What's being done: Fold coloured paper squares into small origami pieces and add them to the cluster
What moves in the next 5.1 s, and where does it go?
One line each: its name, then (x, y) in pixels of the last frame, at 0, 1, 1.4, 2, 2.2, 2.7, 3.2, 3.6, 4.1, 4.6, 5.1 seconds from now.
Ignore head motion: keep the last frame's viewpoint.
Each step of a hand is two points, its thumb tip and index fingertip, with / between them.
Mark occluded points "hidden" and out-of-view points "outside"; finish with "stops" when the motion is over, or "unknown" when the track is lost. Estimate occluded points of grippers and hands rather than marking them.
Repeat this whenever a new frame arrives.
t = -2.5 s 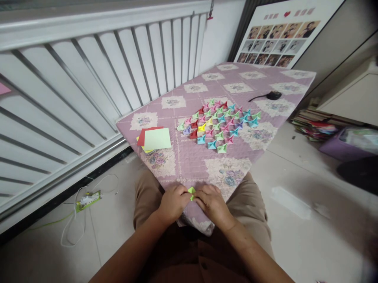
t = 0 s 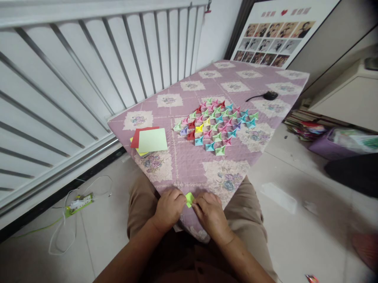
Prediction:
left hand: (184, 200)/(184, 201) (187, 196)/(184, 199) (186, 195)/(183, 199) (186, 196)/(180, 192) (187, 196)/(180, 192) (186, 197)/(180, 195) (185, 197)/(179, 196) (186, 201)/(186, 202) (189, 206)/(187, 200) stops
right hand: (194, 201)/(195, 205) (193, 197)/(196, 201) (192, 196)/(197, 201) (192, 196)/(198, 199) (192, 194)/(199, 198) (193, 194)/(198, 199) (191, 206)/(187, 197) (192, 204)/(189, 198) (193, 206)/(190, 200) (195, 202)/(191, 200) (195, 198)/(193, 202)

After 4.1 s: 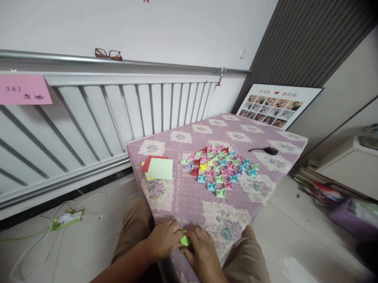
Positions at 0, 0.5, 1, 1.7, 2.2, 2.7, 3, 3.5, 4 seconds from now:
left hand: (181, 245)/(180, 238) (180, 239)/(183, 235) (182, 233)/(183, 237) (180, 229)/(181, 230) (181, 228)/(181, 230) (180, 229)/(178, 232) (179, 233)/(176, 235) (178, 235)/(178, 236) (178, 241)/(183, 236)
right hand: (185, 246)/(184, 237) (188, 241)/(185, 237) (189, 236)/(187, 241) (190, 231)/(186, 230) (189, 231)/(187, 231) (187, 232)/(189, 239) (186, 234)/(187, 240) (187, 239)/(184, 237) (189, 239)/(183, 235)

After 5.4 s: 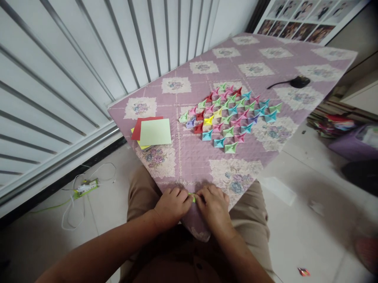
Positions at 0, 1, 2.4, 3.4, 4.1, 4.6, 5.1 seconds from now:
lime green origami piece: (193, 199) (193, 197) (196, 198) (201, 195) (195, 196) (196, 197) (204, 198)
left hand: (188, 203)/(191, 197) (182, 205)/(189, 193) (191, 194)/(194, 195) (188, 193)/(191, 194) (190, 196)/(195, 194) stops
right hand: (196, 194)/(198, 197) (197, 191)/(200, 182) (199, 196)/(198, 197) (213, 196)/(210, 196) (200, 195)/(198, 194) (201, 194)/(197, 193) (214, 199)/(208, 197)

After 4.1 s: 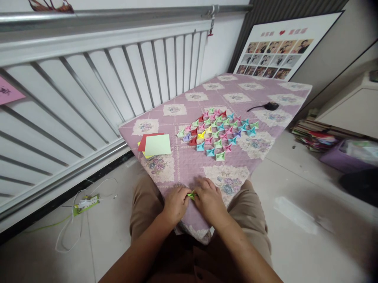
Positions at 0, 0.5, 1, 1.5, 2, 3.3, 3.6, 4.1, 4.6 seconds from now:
lime green origami piece: (191, 195) (192, 196) (199, 196) (196, 193) (195, 191) (251, 140) stops
left hand: (187, 196)/(191, 195) (187, 197)/(191, 196) (188, 198)/(192, 194) (189, 199)/(192, 196) (188, 201)/(193, 201) (185, 169)/(188, 167) stops
right hand: (196, 194)/(194, 194) (196, 193)/(193, 193) (208, 196)/(202, 196) (204, 188)/(200, 188) (197, 199)/(193, 198) (252, 142)/(249, 144) (251, 141)/(249, 142) (251, 141)/(248, 141) (261, 139)/(257, 140)

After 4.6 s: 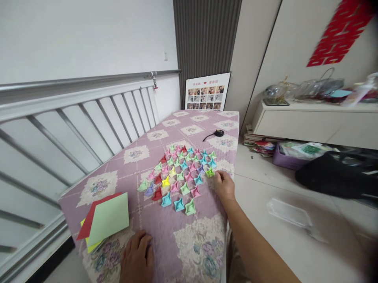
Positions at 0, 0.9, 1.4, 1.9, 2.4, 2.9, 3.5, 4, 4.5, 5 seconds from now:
pale green paper square: (110, 217) (110, 217) (110, 217) (110, 217) (110, 217) (109, 212) (109, 211) (109, 211) (125, 223) (139, 261)
left hand: (147, 247)/(151, 238) (146, 246)/(151, 238) (146, 246)/(152, 238) (147, 246)/(152, 237) (140, 248)/(147, 235) (115, 226)/(118, 214) (111, 224)/(112, 228) (109, 222)/(108, 230) (118, 243)/(122, 244) outside

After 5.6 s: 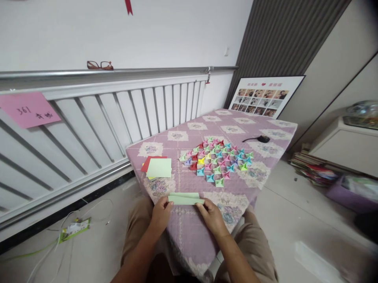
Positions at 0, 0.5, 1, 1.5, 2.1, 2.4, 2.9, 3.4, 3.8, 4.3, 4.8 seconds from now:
pale green paper square: (185, 200) (187, 199) (189, 199) (209, 185) (204, 192) (197, 191) (190, 208) (190, 219) (190, 214) (190, 211) (189, 209)
pale green paper square: hidden hidden hidden (178, 185) (162, 165) stops
left hand: (170, 202)/(171, 206) (170, 201)/(170, 207) (170, 201)/(171, 203) (164, 189)/(165, 187) (151, 169)/(153, 166) (151, 180)/(156, 171) (176, 215)/(183, 210) (173, 227)/(181, 220) (173, 221)/(180, 218) (174, 214)/(173, 218) (175, 209)/(172, 208)
right hand: (198, 203)/(196, 204) (200, 202)/(201, 207) (201, 202)/(203, 207) (215, 196)/(216, 194) (210, 196)/(210, 195) (208, 197)/(208, 197) (204, 218)/(201, 215) (206, 228)/(200, 221) (205, 226)/(200, 223) (204, 217)/(203, 218) (202, 214)/(205, 203)

